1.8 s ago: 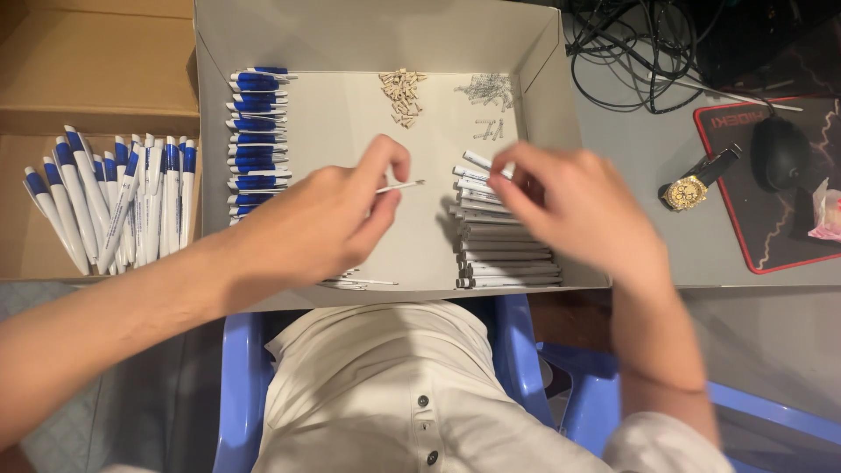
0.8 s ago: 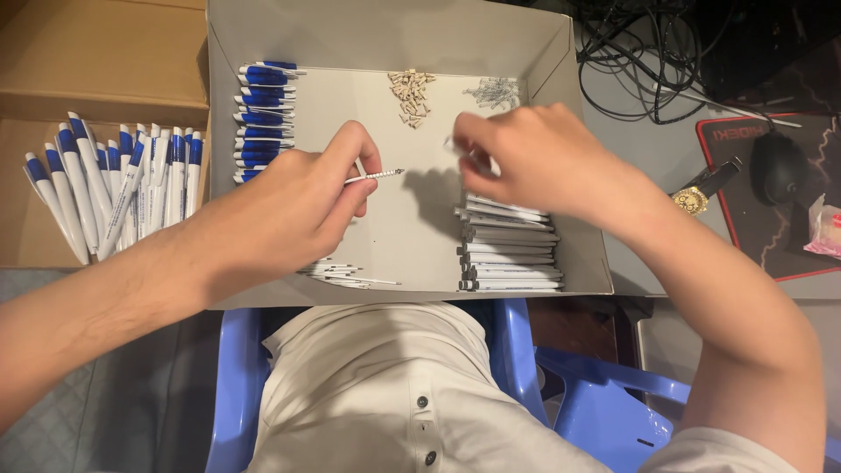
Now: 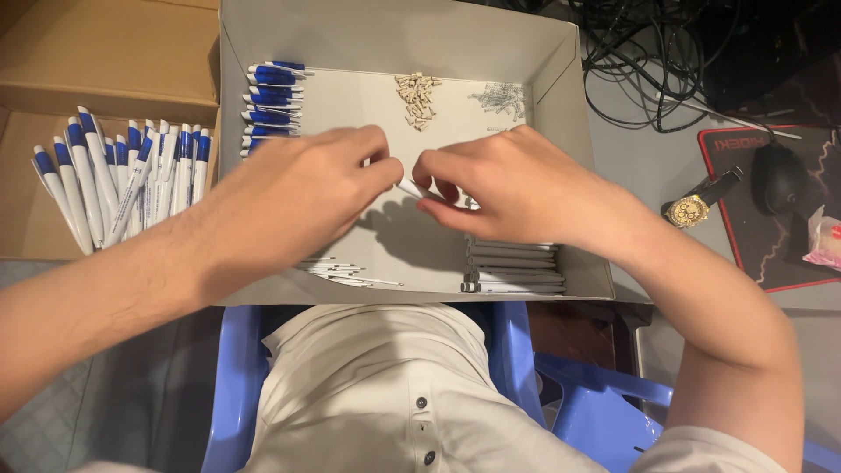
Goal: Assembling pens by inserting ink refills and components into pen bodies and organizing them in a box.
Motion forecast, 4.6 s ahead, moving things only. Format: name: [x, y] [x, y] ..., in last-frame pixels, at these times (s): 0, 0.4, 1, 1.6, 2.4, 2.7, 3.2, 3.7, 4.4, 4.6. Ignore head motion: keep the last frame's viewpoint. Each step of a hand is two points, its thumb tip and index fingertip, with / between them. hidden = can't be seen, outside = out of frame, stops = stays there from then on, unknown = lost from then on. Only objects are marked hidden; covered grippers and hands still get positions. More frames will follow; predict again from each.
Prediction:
white pen barrel: [423, 194] [431, 167] [442, 128] [432, 161] [437, 163] [442, 162] [432, 165] stops
left hand: [347, 187]/[365, 187] [378, 130]/[411, 141] [346, 54]/[362, 50] [404, 118]/[397, 115] [391, 116]/[387, 113] [403, 132]/[404, 129] [414, 146]/[413, 155] [412, 143]/[420, 166] [410, 145]/[420, 163] [405, 145]/[416, 147]
right hand: [429, 202]/[438, 191] [423, 176]/[438, 181] [450, 127]/[448, 124] [435, 171]/[430, 171] [433, 173]/[428, 178] [437, 170]/[431, 176] [429, 177]/[439, 180] [440, 174]/[479, 179] [438, 174]/[482, 177] [430, 174]/[459, 181]

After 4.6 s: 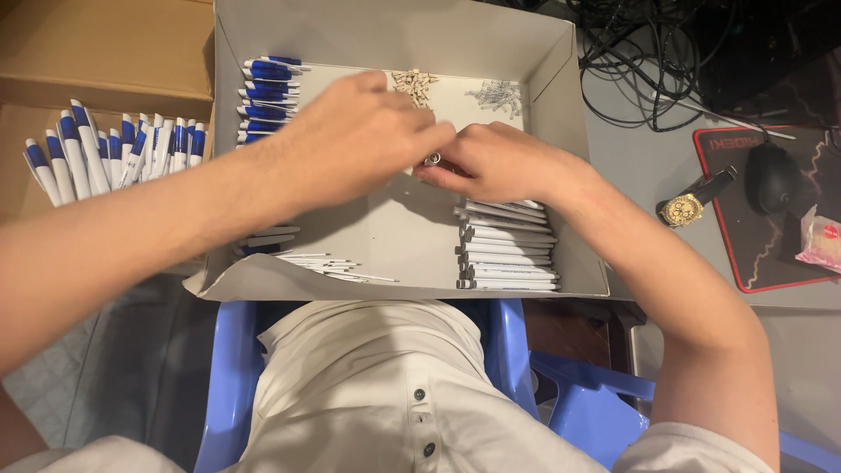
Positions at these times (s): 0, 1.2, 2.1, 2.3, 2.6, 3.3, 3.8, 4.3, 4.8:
white pen barrel: [431, 160] [436, 137] [443, 126] [443, 128] [445, 125] [434, 147] [441, 153] [443, 157] [454, 158]
small beige pen click piece: [434, 158] [432, 132] [441, 121] [442, 123] [446, 109] hidden hidden hidden hidden
blue and white pen cap: hidden hidden [284, 73] [290, 76] [348, 98] [411, 124] [415, 143] [417, 150] [398, 140]
left hand: [402, 144]/[413, 146] [245, 74]/[257, 88] [250, 75]/[260, 87] [264, 77]/[261, 79] [322, 97]/[321, 88] [371, 89]/[378, 120] [390, 134]/[389, 134] [415, 161]/[400, 161] [412, 151]/[397, 153]
right hand: [427, 173]/[456, 180] [418, 150]/[423, 164] [425, 138]/[434, 157] [425, 140]/[434, 159] [427, 124]/[440, 152] [415, 164]/[455, 182] [414, 160]/[481, 159] [406, 167]/[471, 162] [419, 169]/[451, 154]

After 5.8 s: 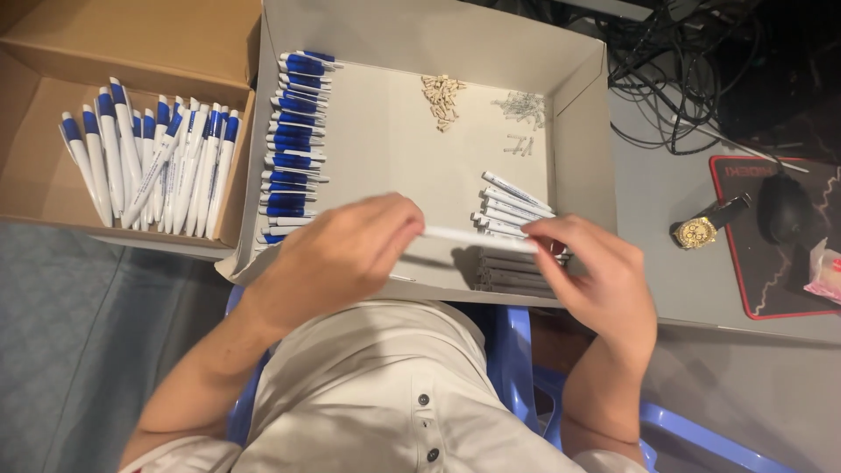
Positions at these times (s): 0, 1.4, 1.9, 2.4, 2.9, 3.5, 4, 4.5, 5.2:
left hand: [414, 221]/[404, 230] [419, 244]/[425, 223] [418, 242]/[426, 222] [418, 245]/[422, 225] [421, 246]/[427, 226] [422, 245]/[425, 229] [422, 246]/[425, 228] [423, 246]/[427, 227] [421, 244]/[421, 230]
right hand: [532, 239]/[531, 237] [533, 235]/[514, 235] [537, 237]/[531, 219] [534, 242]/[524, 231] stops

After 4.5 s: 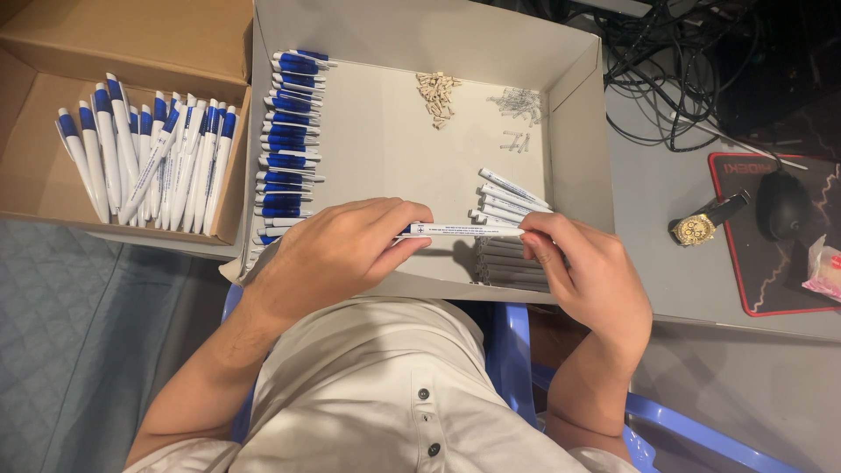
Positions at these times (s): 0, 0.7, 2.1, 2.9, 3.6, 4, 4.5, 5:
left hand: [419, 243]/[423, 224] [417, 241]/[417, 227] [418, 245]/[420, 231] [418, 246]/[426, 228] [427, 251]/[430, 227] [403, 228]/[436, 216] stops

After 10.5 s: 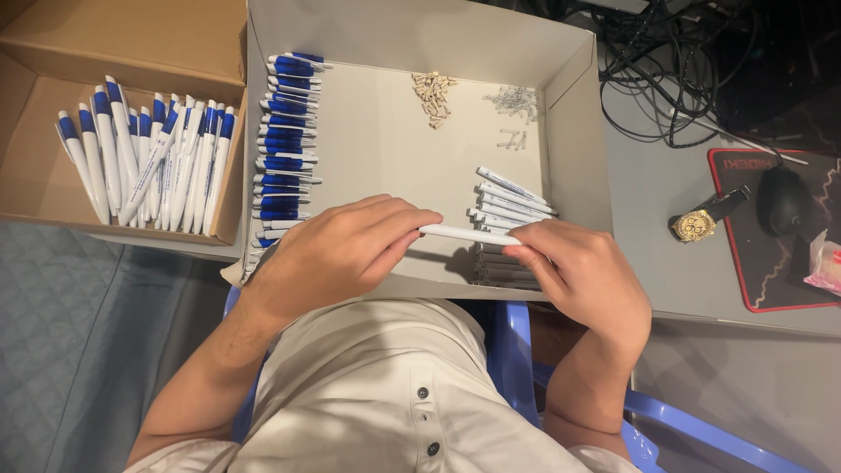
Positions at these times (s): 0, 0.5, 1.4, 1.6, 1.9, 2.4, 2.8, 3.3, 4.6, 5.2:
white pen barrel: [478, 235] [478, 237] [482, 240] [481, 242] [482, 241] [480, 240] [479, 246] [478, 250] [479, 243] [153, 119]
blue and white pen cap: hidden hidden [418, 238] [417, 240] [417, 242] [415, 241] [416, 244] [415, 245] [405, 238] [71, 58]
left hand: [410, 234]/[437, 227] [408, 235]/[439, 226] [415, 245]/[439, 229] [413, 249]/[436, 233] [414, 251]/[437, 233] [414, 250]/[437, 231] [414, 252]/[437, 235] [417, 252]/[436, 235] [421, 250]/[432, 233] [32, 40]/[82, 89]
right hand: [514, 240]/[510, 252] [515, 241]/[519, 260] [515, 243]/[509, 239] [515, 245]/[514, 254] [512, 244]/[507, 232] [514, 245]/[507, 232] [522, 244]/[511, 251] [513, 250]/[507, 244] [512, 246]/[507, 245] [530, 243]/[522, 235]

